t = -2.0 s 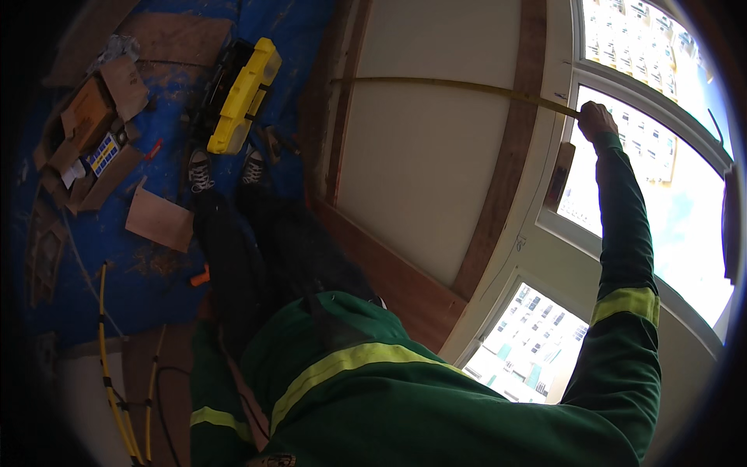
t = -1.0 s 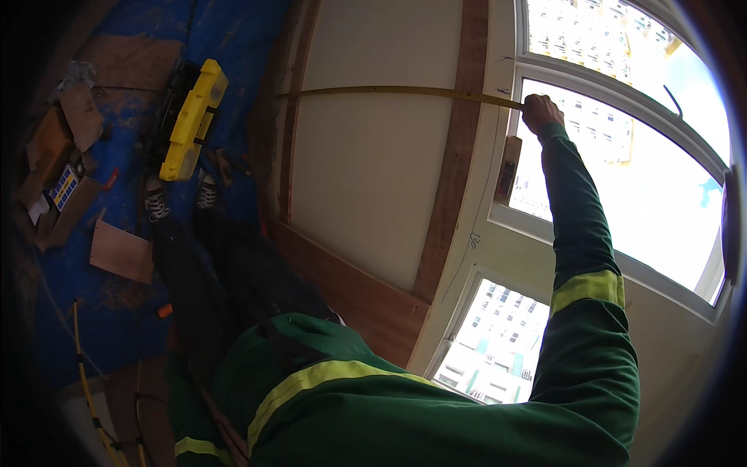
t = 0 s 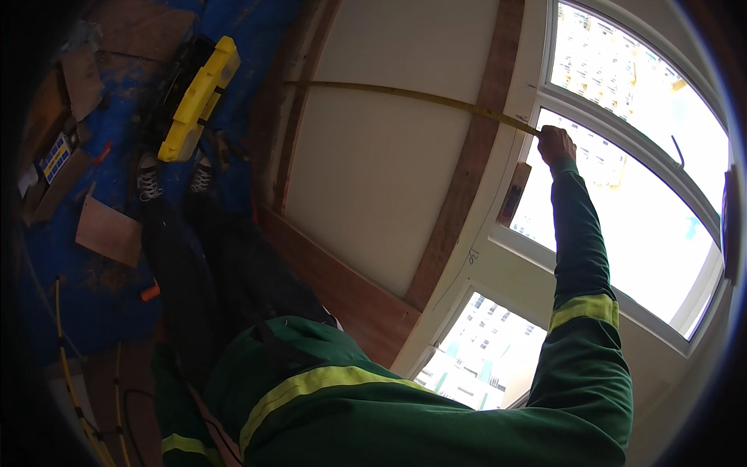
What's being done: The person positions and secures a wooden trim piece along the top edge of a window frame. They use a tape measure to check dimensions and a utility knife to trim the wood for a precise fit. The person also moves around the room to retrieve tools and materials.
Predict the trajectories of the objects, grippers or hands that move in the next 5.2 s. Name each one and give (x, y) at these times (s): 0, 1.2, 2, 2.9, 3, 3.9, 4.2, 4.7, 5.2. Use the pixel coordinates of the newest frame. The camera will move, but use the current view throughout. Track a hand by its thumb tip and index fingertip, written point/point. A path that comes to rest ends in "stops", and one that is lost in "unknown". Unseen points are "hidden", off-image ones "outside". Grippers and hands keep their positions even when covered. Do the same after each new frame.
red tape measure with yellow blade: (549, 138) (550, 138) (534, 119) (577, 97) (615, 89) (94, 420) hidden hidden hidden
right hand: (545, 136)/(542, 137) (543, 134)/(544, 137) (524, 113)/(531, 109) (562, 92)/(568, 93) (592, 90)/(602, 92) unknown

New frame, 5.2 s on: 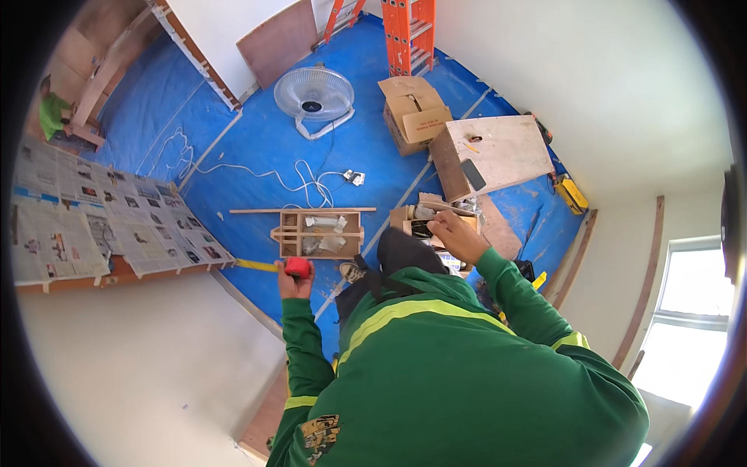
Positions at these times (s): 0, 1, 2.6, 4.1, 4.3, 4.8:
red tape measure with yellow blade: (298, 269) (306, 296) (335, 243) (188, 115) (171, 106) (157, 85)
small wooden hand plane: (474, 139) (474, 139) hidden (211, 57) (191, 57) (153, 59)
left hand: (274, 262)/(289, 258) (306, 279)/(316, 296) (322, 229)/(331, 236) (178, 114)/(187, 110) (164, 106)/(173, 101) (150, 85)/(157, 82)
right hand: (431, 228)/(433, 222) (475, 152)/(474, 152) (442, 139)/(442, 142) (214, 62)/(215, 65) (193, 64)/(197, 67) (155, 66)/(160, 68)

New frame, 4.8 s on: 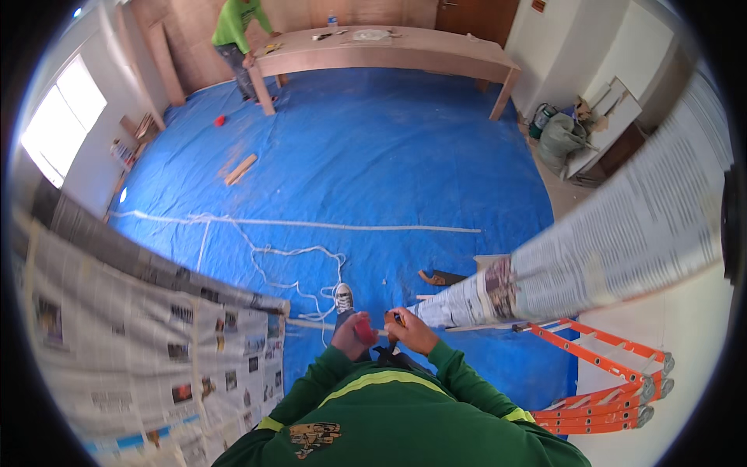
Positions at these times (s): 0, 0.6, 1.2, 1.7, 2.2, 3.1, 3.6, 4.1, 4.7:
red tape measure with yellow blade: (364, 330) (373, 231) (380, 154) (409, 133) (454, 93) (453, 71) (452, 62) stops
small wooden hand plane: (394, 323) (378, 221) (387, 146) (415, 120) (458, 91) (496, 73) (455, 60) (460, 59) (465, 65)
left hand: (356, 311)/(368, 315) (374, 196)/(386, 210) (387, 125)/(394, 137) (418, 102)/(422, 111) (464, 78)/(463, 83) (507, 63)/(506, 67) (464, 57)/(461, 58) (471, 57)/(464, 51) (478, 75)/(474, 83)
right hand: (386, 325)/(389, 315) (360, 204)/(379, 199) (394, 132)/(406, 142) (462, 156)/(463, 155) (476, 222)/(481, 229) (509, 62)/(510, 66) (531, 89)/(534, 94) (537, 78)/(539, 82) (509, 59)/(509, 68)

